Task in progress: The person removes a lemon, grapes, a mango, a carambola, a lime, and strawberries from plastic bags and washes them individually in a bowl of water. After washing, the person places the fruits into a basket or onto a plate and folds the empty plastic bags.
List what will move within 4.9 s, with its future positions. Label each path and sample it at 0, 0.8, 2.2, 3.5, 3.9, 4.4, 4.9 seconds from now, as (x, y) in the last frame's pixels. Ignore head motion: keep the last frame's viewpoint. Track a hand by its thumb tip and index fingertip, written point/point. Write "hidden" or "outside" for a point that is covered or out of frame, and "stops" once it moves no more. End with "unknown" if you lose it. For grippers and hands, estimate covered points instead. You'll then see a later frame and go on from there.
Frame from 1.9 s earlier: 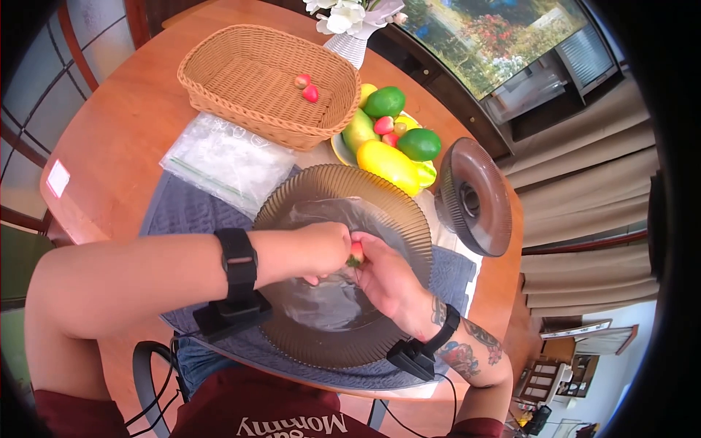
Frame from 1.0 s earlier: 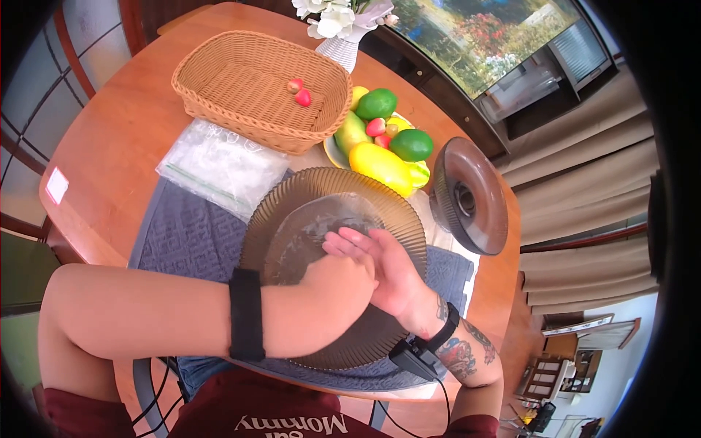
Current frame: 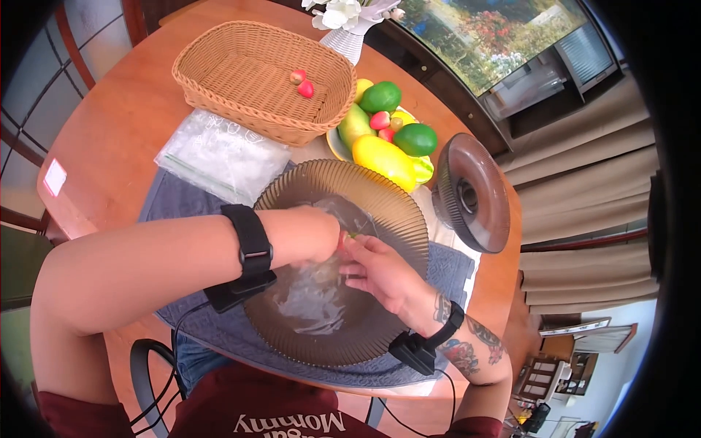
red strawberry with green leaves: (346, 240) hidden (335, 240) (331, 252) (337, 236) (353, 243) (343, 238)
left hand: (306, 251)/(305, 248) (330, 245)/(317, 222) (331, 248)/(317, 225) (340, 242)/(316, 244) (341, 258)/(326, 238) (329, 234)/(325, 246) (344, 227)/(331, 246)
right hand: (349, 238)/(341, 243) (356, 243)/(346, 239) (345, 255)/(338, 244) (327, 265)/(321, 273) (338, 219)/(326, 235) (340, 248)/(353, 236) (336, 236)/(338, 235)

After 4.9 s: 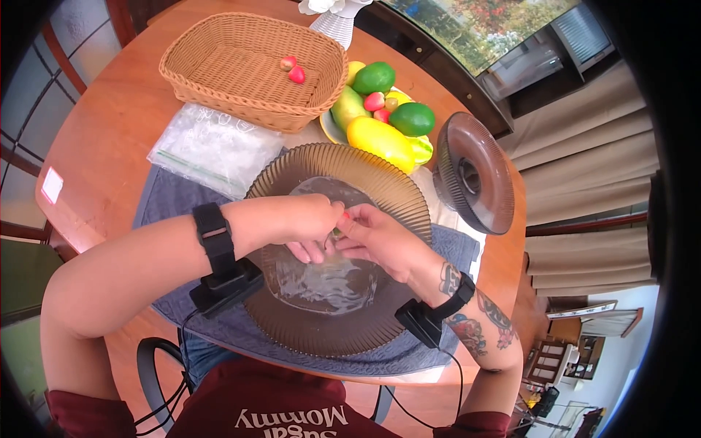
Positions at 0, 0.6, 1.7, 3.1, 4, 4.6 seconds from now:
red strawberry with green leaves: (342, 223) (338, 220) (333, 222) (338, 244) (375, 102) (375, 102)
left hand: (342, 212)/(330, 232) (338, 234)/(316, 226) (337, 226)/(317, 211) (346, 220)/(330, 219) (373, 77)/(363, 86) (294, 80)/(302, 74)
right hand: (334, 222)/(337, 220) (333, 237)/(331, 222) (347, 224)/(335, 237) (432, 236)/(418, 226) (415, 242)/(397, 235) (412, 240)/(394, 236)

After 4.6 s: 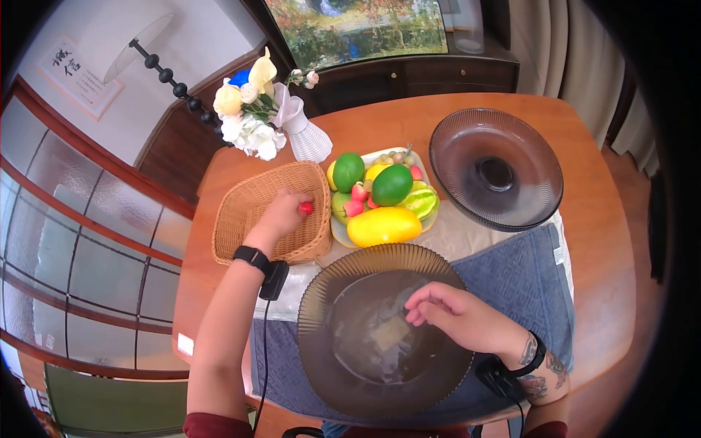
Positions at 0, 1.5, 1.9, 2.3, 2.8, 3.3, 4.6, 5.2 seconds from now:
red strawberry with pale top: hidden (379, 301) (379, 305) (371, 304) (371, 304) (382, 308) (375, 301) (382, 315)
left hand: (304, 210)/(308, 199) (384, 307)/(376, 303) (377, 301)/(381, 307) (381, 309)/(377, 307) (379, 301)/(381, 309) (384, 304)/(382, 317) (383, 310)/(376, 302) (373, 298)/(380, 301)
right hand: (422, 307)/(410, 308) (375, 289)/(377, 298) (380, 305)/(382, 320) (391, 322)/(395, 323) (380, 308)/(390, 312) (391, 325)/(403, 314) (391, 299)/(385, 311) (392, 332)/(404, 304)

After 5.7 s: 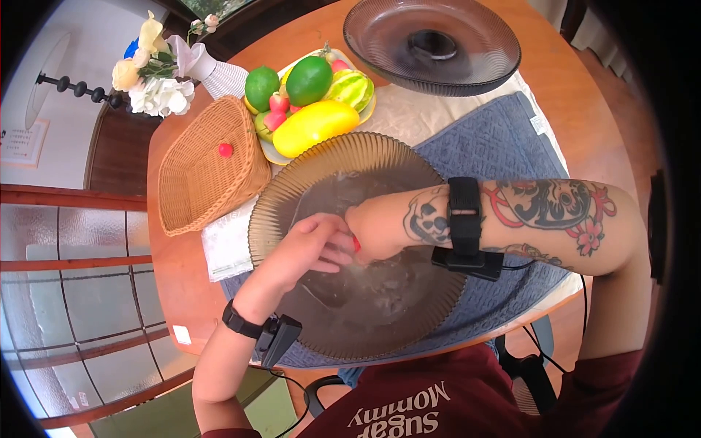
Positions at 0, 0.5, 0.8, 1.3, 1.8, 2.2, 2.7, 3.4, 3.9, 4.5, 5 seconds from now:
red strawberry with pale top: (355, 243) (333, 218) (345, 244) (348, 221) (351, 247) (334, 221) (350, 229) (333, 222) (337, 233) (347, 235) (343, 228)
left hand: (334, 215)/(348, 230) (327, 203)/(339, 223) (355, 262)/(343, 238) (344, 231)/(343, 216) (350, 227)/(349, 242) (327, 210)/(329, 225) (327, 223)/(336, 225) (324, 205)/(341, 224) (345, 243)/(329, 228) (356, 241)/(341, 221) (344, 228)/(333, 208)
right hand: (367, 254)/(366, 228) (342, 225)/(345, 224) (343, 228)/(352, 241) (337, 225)/(351, 230) (359, 268)/(363, 238) (326, 231)/(343, 226) (348, 235)/(362, 223) (333, 230)/(345, 216) (363, 201)/(356, 192) (337, 227)/(356, 235) (322, 213)/(347, 235)

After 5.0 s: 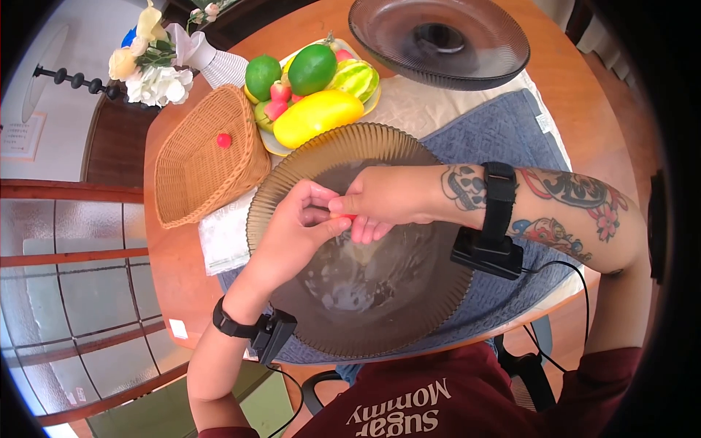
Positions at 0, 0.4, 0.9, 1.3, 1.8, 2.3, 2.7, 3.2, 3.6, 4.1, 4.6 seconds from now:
red strawberry with pale top: (345, 221) (356, 234) (346, 214) (333, 191) (357, 209) (296, 17) (305, 33) (287, 57) stops
left hand: (345, 222)/(334, 201) (327, 214)/(331, 203) (343, 233)/(348, 235) (296, 216)/(307, 212) (268, 233)/(274, 196) (317, 281)/(324, 250) (323, 280)/(330, 254) (331, 279)/(339, 258) (243, 229)/(255, 219) (216, 150)/(212, 136) (227, 140)/(222, 126)
right hand: (323, 205)/(348, 229) (362, 244)/(360, 222) (379, 238)/(373, 211) (354, 203)/(341, 179) (371, 217)/(358, 186) (300, 27)/(309, 13) (304, 37)/(309, 30) (285, 59)/(289, 57) (284, 57)/(285, 57) (293, 45)/(289, 46) (286, 47)/(281, 45)

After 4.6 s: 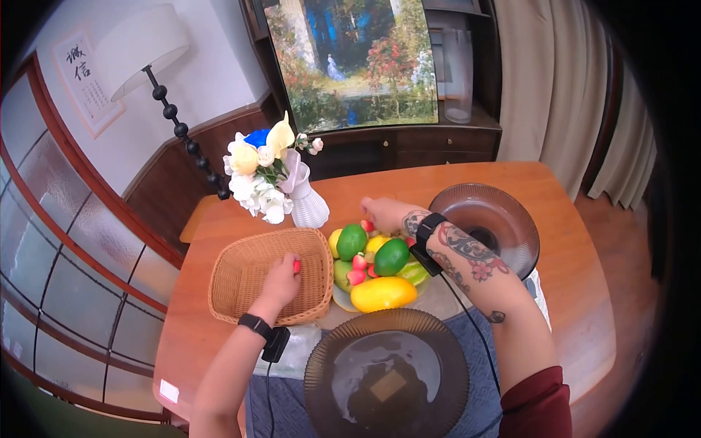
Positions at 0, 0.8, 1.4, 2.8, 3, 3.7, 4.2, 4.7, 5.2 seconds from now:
small red strawberry: (296, 266) (324, 353) hidden (393, 395) (389, 397) (372, 395) (388, 407) (388, 398) (387, 399)
left hand: (298, 273)/(298, 258) (326, 360)/(320, 344) (366, 401)/(361, 391) (384, 410)/(377, 399) (382, 407)/(377, 390) (378, 402)/(363, 399) (384, 408)/(371, 412) (385, 405)/(379, 391) (388, 405)/(381, 399)
right hand: (372, 221)/(368, 215) (407, 280)/(389, 275) (403, 421)/(396, 396) (402, 399)/(392, 384) (389, 405)/(392, 388) (399, 397)/(394, 376) (390, 412)/(392, 402) (392, 409)/(399, 397) (388, 407)/(400, 396)

